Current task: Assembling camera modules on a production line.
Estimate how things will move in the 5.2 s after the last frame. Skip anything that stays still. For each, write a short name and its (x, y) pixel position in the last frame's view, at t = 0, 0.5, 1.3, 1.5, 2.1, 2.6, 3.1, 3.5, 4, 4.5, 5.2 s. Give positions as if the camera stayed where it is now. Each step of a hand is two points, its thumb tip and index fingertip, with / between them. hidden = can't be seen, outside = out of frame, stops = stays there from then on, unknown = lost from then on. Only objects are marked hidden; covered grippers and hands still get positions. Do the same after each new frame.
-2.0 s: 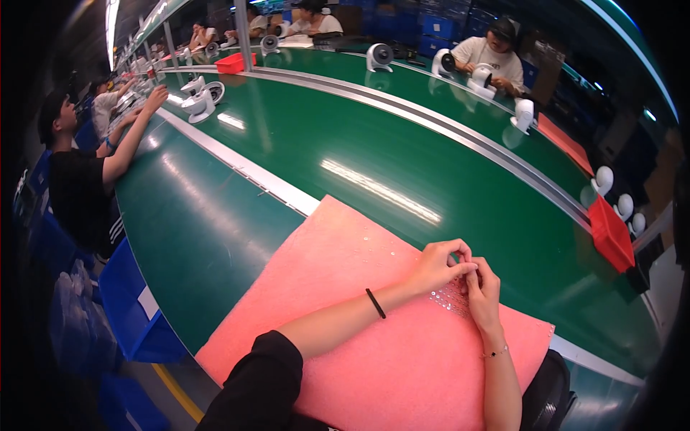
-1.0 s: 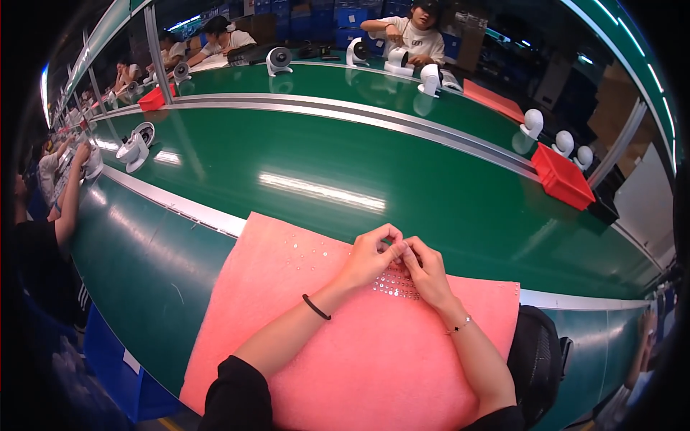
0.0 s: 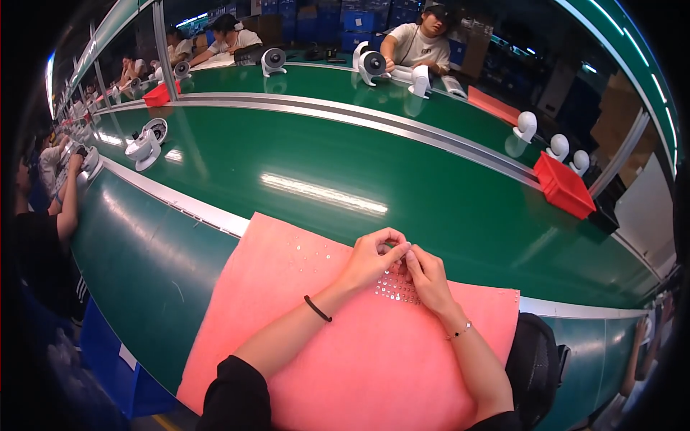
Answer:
left hand: (406, 244)/(402, 246) (410, 248)/(400, 250) (405, 249)/(394, 251) (404, 250)/(393, 253) (402, 248)/(392, 253) (404, 249)/(396, 250) (407, 249)/(398, 251) (409, 250)/(401, 250) (410, 249)/(403, 249) (415, 250)/(408, 248) (426, 251)/(418, 247)
right hand: (407, 252)/(404, 262) (404, 255)/(402, 261) (404, 257)/(403, 260) (402, 257)/(401, 259) (403, 257)/(403, 261) (402, 259)/(402, 260) (406, 259)/(404, 261) (408, 260)/(406, 262) (409, 259)/(407, 261) (414, 260)/(412, 260) (420, 260)/(419, 260)

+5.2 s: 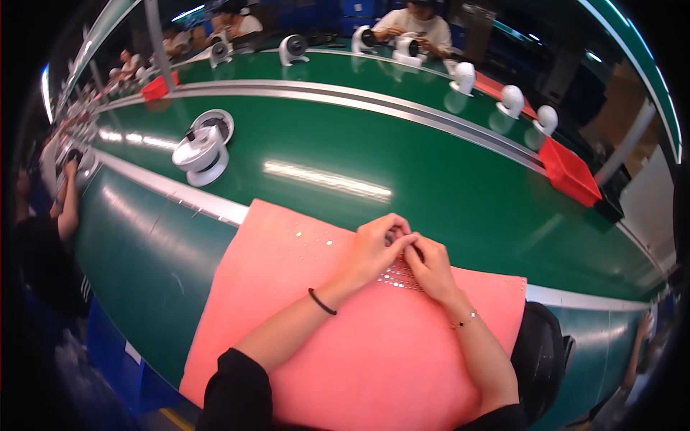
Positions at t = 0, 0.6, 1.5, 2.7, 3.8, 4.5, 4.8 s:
white dome camera with black face: (203, 148) (203, 148) (253, 138) (332, 359) (361, 360) (364, 349) (365, 350)
left hand: (412, 236)/(403, 232) (239, 158)/(221, 153) (205, 130)/(213, 142) (366, 325)/(366, 323) (328, 400)/(327, 360) (339, 366)/(299, 355) (341, 364)/(296, 356)
right hand: (405, 246)/(405, 246) (384, 249)/(384, 253) (374, 250)/(368, 228) (373, 388)/(367, 335) (401, 375)/(403, 335) (391, 308)/(410, 317) (394, 314)/(409, 308)

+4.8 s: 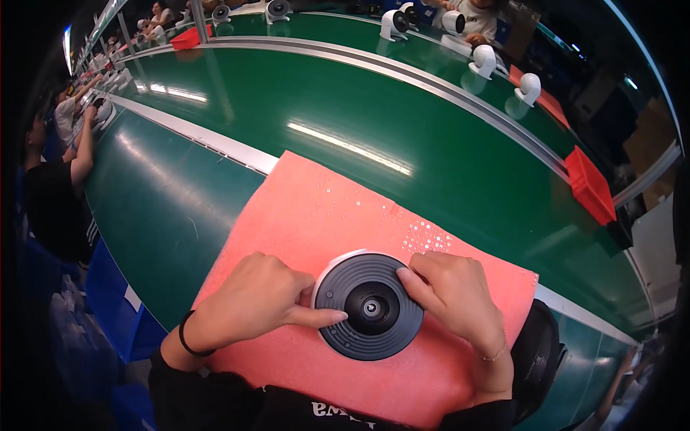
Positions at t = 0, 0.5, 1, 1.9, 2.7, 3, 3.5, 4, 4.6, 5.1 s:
white dome camera with black face: (369, 305) (385, 321) (548, 334) (582, 210) (533, 193) (527, 194) (605, 233) stops
left hand: (339, 321)/(293, 308) (333, 326)/(291, 307) (335, 324)/(338, 272) (371, 141)/(405, 132) (443, 301)/(455, 259) (445, 298)/(457, 257) (425, 262)/(434, 247) (413, 258)/(422, 244) (417, 256)/(426, 241) (428, 261)/(434, 248)
right hand: (403, 276)/(419, 273) (375, 342)/(362, 297) (379, 299)/(377, 257) (415, 235)/(494, 177) (510, 190)/(495, 203) (515, 199)/(511, 216) (433, 258)/(439, 251) (424, 261)/(423, 253) (433, 258)/(430, 252) (437, 264)/(434, 256)

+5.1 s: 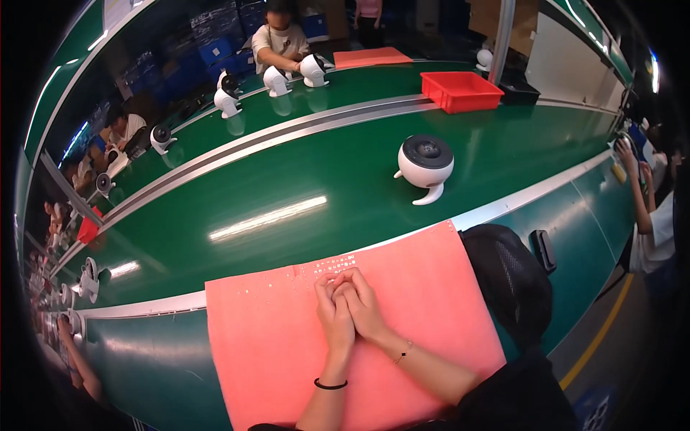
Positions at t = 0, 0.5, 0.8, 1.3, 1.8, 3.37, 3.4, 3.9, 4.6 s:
left hand: (337, 289)/(335, 276) (334, 292)/(332, 277) (335, 298)/(334, 281) (340, 338)/(329, 317) (338, 342)/(331, 320) (339, 350)/(329, 324) (340, 350)/(329, 324) (336, 349)/(326, 324) (346, 348)/(336, 322)
right hand: (345, 286)/(338, 283) (343, 288)/(335, 289) (339, 292)/(330, 296) (331, 335)/(323, 337) (324, 342)/(322, 339) (319, 354)/(318, 346) (320, 354)/(318, 346) (320, 353)/(317, 344) (328, 349)/(327, 342)

